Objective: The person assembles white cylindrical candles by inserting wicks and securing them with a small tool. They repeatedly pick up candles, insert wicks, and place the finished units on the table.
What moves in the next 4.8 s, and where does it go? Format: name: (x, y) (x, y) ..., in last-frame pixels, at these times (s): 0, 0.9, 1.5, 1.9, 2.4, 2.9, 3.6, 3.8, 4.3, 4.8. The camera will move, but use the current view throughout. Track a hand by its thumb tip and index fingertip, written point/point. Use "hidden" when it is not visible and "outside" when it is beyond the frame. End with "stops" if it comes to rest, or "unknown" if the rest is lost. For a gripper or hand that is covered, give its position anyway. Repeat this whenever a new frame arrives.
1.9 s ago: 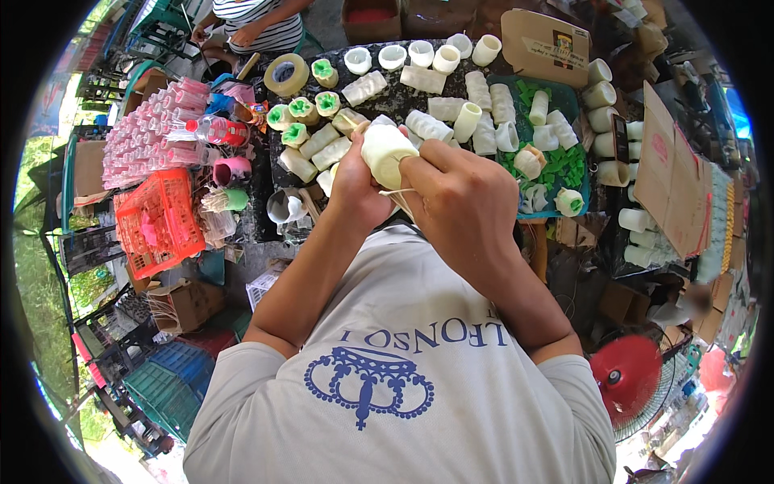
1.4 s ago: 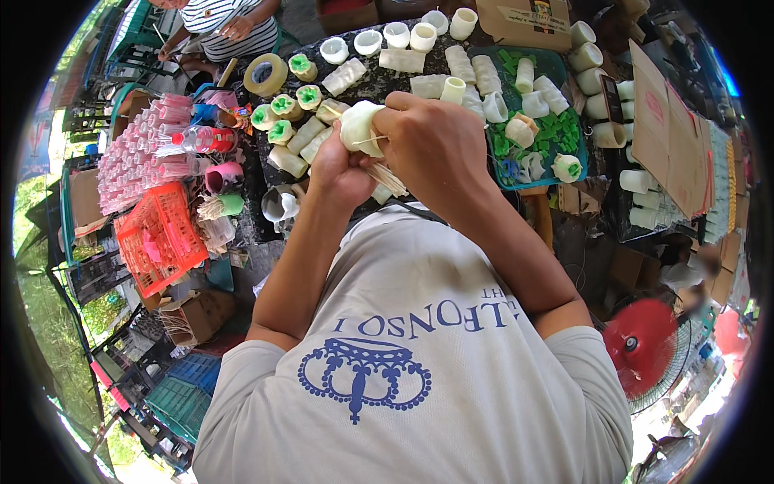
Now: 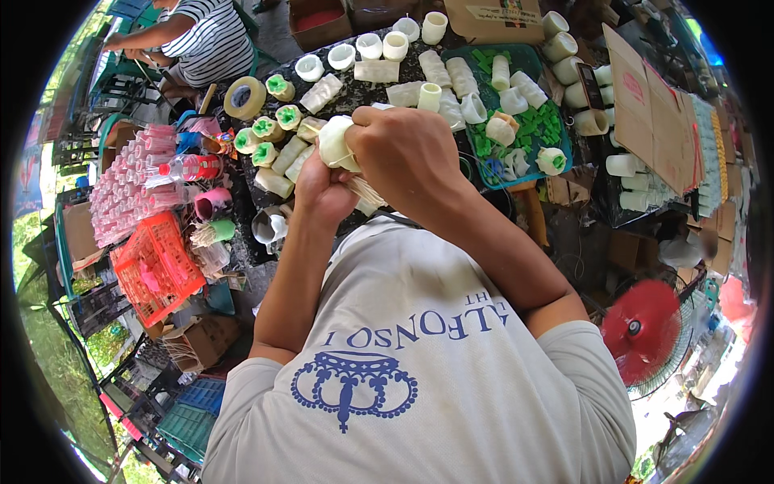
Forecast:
single thin wooden stick: (343, 157) (344, 172) (342, 176) (340, 172) (341, 164) (346, 161) (352, 152) (345, 157) (348, 158) (357, 149)
left hand: (322, 133)/(342, 128) (308, 141)/(344, 125) (316, 136)/(347, 122) (308, 131)/(345, 127) (327, 128)/(349, 127) (330, 135)/(347, 130) (326, 135)/(345, 133) (328, 136)/(345, 134) stops
right hand: (366, 154)/(369, 149) (360, 163)/(362, 162) (355, 165)/(360, 166) (357, 163)/(361, 162) (362, 161)/(367, 159) (362, 162)/(366, 156) (372, 149)/(375, 150) (366, 151)/(368, 151) (367, 155)/(372, 151) (378, 141)/(380, 144)

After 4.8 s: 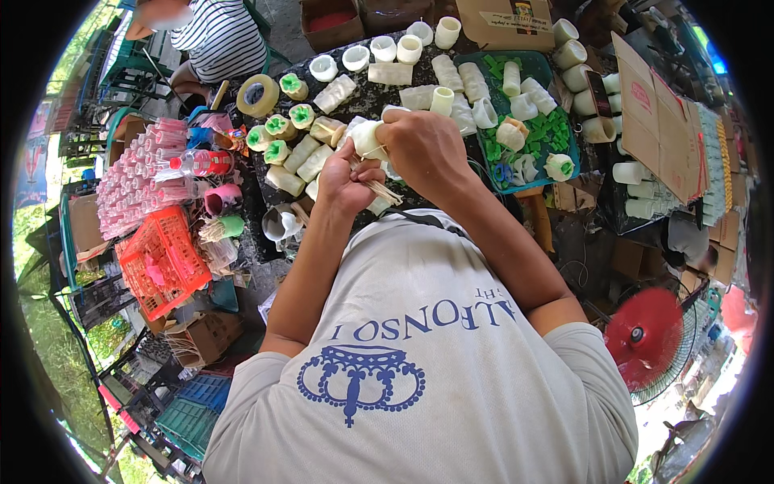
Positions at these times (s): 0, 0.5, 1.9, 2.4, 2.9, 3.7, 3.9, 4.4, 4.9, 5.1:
white cylindrical candle mold: (368, 139) (364, 140) (363, 132) (395, 135) hidden hidden hidden hidden hidden hidden
bundle of thin wooden sticks: (383, 191) (385, 194) hidden hidden hidden (489, 175) (482, 168) (457, 147) (427, 156) (413, 160)
single thin wooden stick: (374, 149) (362, 164) hidden hidden hidden (522, 213) (518, 205) (499, 189) (478, 191) (471, 195)
left hand: (348, 137)/(365, 135) (345, 138)/(364, 136) (343, 136)/(355, 129) (427, 94)/(432, 94) (490, 157)/(486, 154) (513, 189)/(501, 186) (511, 181)/(497, 175) (488, 158)/(471, 154) (454, 162)/(444, 158) (440, 166)/(428, 162)
right hand: (394, 142)/(396, 145) (381, 163)/(382, 153) (385, 157)/(392, 156) (477, 177)/(486, 172) (510, 212)/(517, 208) (513, 210)/(510, 214) (507, 201)/(506, 207) (478, 185)/(476, 189) (461, 197)/(462, 198) (458, 200)/(458, 201)

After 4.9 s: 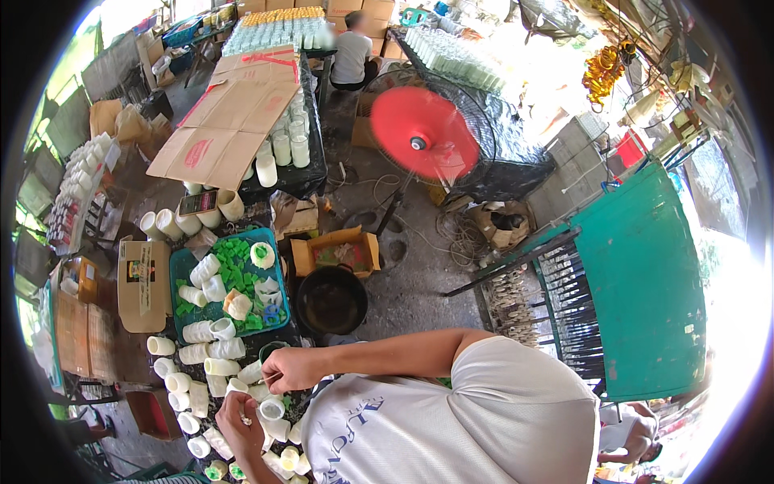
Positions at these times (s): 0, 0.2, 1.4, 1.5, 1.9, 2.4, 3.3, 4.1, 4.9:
bundle of thin wooden sticks: (246, 419) (251, 427) (265, 445) (268, 445) (260, 443) (252, 443) (271, 440) (250, 434) (268, 427)
single thin wooden stick: (270, 376) (272, 383) (267, 390) (267, 393) (262, 399) hidden hidden hidden (228, 392)
left hand: (248, 398)/(247, 405) (253, 407)/(252, 415) (256, 421)/(255, 420) (259, 422)/(258, 419) (256, 421)/(253, 419) (253, 415)/(256, 418) (268, 427)/(268, 424) (251, 417)/(251, 420) (207, 435)/(213, 423)
right hand: (274, 393)/(277, 389) (277, 396)/(279, 393) (276, 400)/(280, 399) (273, 408)/(275, 404) (267, 416)/(271, 409) (263, 413)/(270, 414) (275, 416)/(280, 414) (265, 414)/(270, 409) (221, 401)/(221, 397)

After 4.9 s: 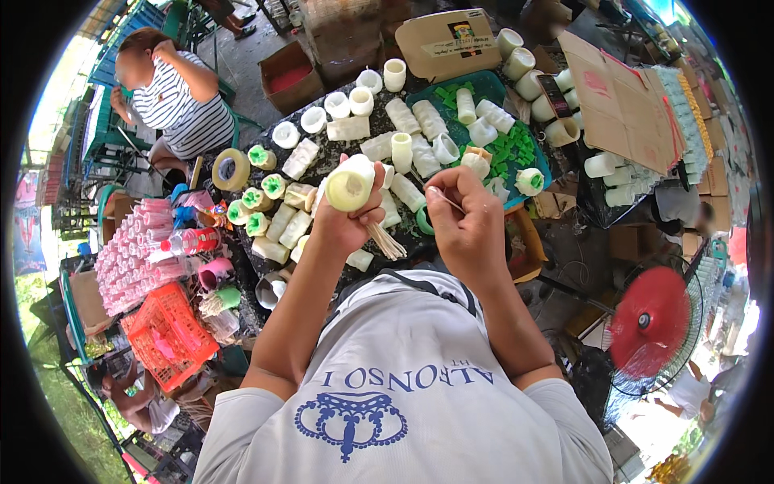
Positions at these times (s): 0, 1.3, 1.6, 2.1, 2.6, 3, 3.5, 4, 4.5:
white cylindrical candle mold: (351, 184) (366, 181) (372, 181) (370, 193) (374, 182) (346, 185) (353, 239) stops
bundle of thin wooden sticks: (386, 241) (379, 241) (391, 243) (385, 241) (363, 238) (371, 236) (334, 263) stops
single thin wooden stick: (450, 202) (397, 205) (384, 215) hidden hidden hidden (419, 259) (394, 265) (392, 268)
thin metal wick needle: (432, 190) hidden hidden hidden hidden hidden (377, 238) (370, 242) (371, 248)
left hand: (342, 157)/(366, 167) (331, 161)/(345, 173) (359, 165)/(355, 166) (329, 178)/(355, 178) (383, 226)/(365, 163) (316, 170)/(338, 161) (373, 258)/(359, 211) (349, 246)/(354, 218) (364, 255)/(355, 218)
right hand: (434, 192)/(435, 189) (397, 204)/(398, 200) (392, 214)/(389, 206) (386, 220)/(386, 210) (384, 219)/(387, 209) (389, 239)/(384, 232) (410, 237)/(413, 236) (400, 250)/(399, 248) (400, 253)/(396, 251)

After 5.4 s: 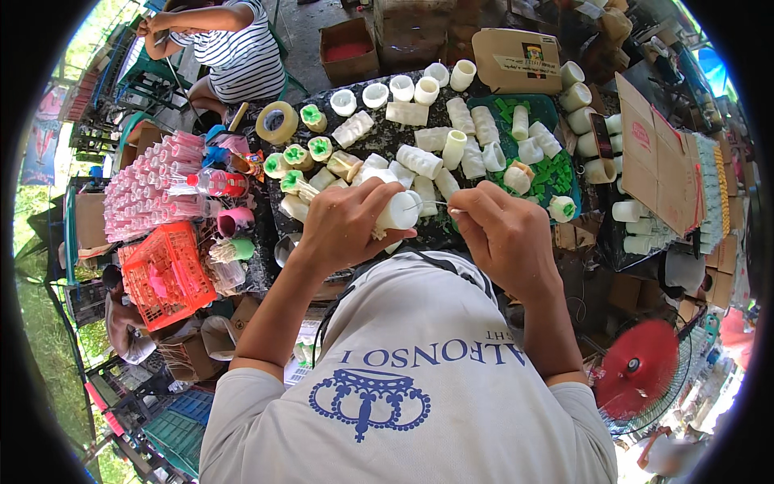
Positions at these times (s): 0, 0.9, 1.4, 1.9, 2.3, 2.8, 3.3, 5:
white cylindrical candle mold: (399, 211) (398, 207) (408, 210) (405, 211) (391, 218) (385, 196) (388, 198) (408, 258)
bundle of thin wooden sticks: (379, 232) (378, 230) (375, 212) (372, 197) (370, 187) (391, 249) (393, 251) (381, 230)
single thin wooden stick: (457, 211) (431, 217) hidden hidden hidden (425, 225) hidden (438, 209)
left hand: (413, 234)/(401, 187) (418, 232)/(399, 186) (417, 232)/(413, 184) (417, 231)/(410, 196) (387, 174)/(393, 177) (368, 166)/(396, 175) (365, 176)/(403, 184) (408, 215)/(414, 217)
right hand: (461, 213)/(462, 209) (440, 218)/(443, 217) (437, 216)/(439, 213) (432, 219)/(436, 215) (514, 145)/(497, 146) (418, 229)/(420, 220) (407, 218)/(415, 219) (424, 215)/(425, 213)

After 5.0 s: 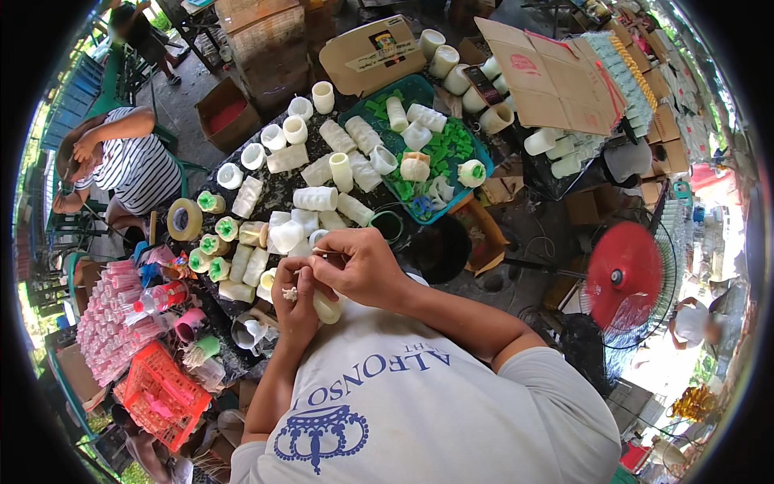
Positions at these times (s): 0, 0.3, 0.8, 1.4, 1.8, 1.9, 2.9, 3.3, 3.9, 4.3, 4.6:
white cylindrical candle mold: (325, 305) (326, 306) (329, 289) (328, 288) (321, 285) (322, 287) (324, 291) (324, 295) (318, 295) (324, 297) (327, 295)
bundle of thin wooden sticks: (290, 293) (297, 299) (305, 283) (305, 277) (299, 274) (297, 275) (296, 280) (299, 282) (286, 284) (282, 281) (280, 276)
single thin wooden stick: (327, 252) (329, 252) (338, 240) (339, 242) (352, 228) (337, 248) (333, 252) (343, 260) (337, 253) stops
left hand: (306, 268)/(314, 266) (313, 276)/(311, 268) (320, 259)/(314, 255) (316, 257)/(310, 253) (313, 254)/(312, 255) (314, 256)/(314, 257) (319, 260)/(323, 265) (323, 260)/(327, 271) (312, 261)/(320, 271) (308, 258)/(321, 264) (306, 254)/(321, 260)
right hand: (315, 265)/(319, 260) (319, 267)/(322, 262) (326, 254)/(329, 251) (325, 254)/(332, 251) (351, 235)/(347, 233) (344, 250)/(339, 246) (335, 257)/(328, 252) (327, 266)/(324, 257) (337, 260)/(334, 252) (333, 258)/(329, 255) (331, 255)/(327, 252)

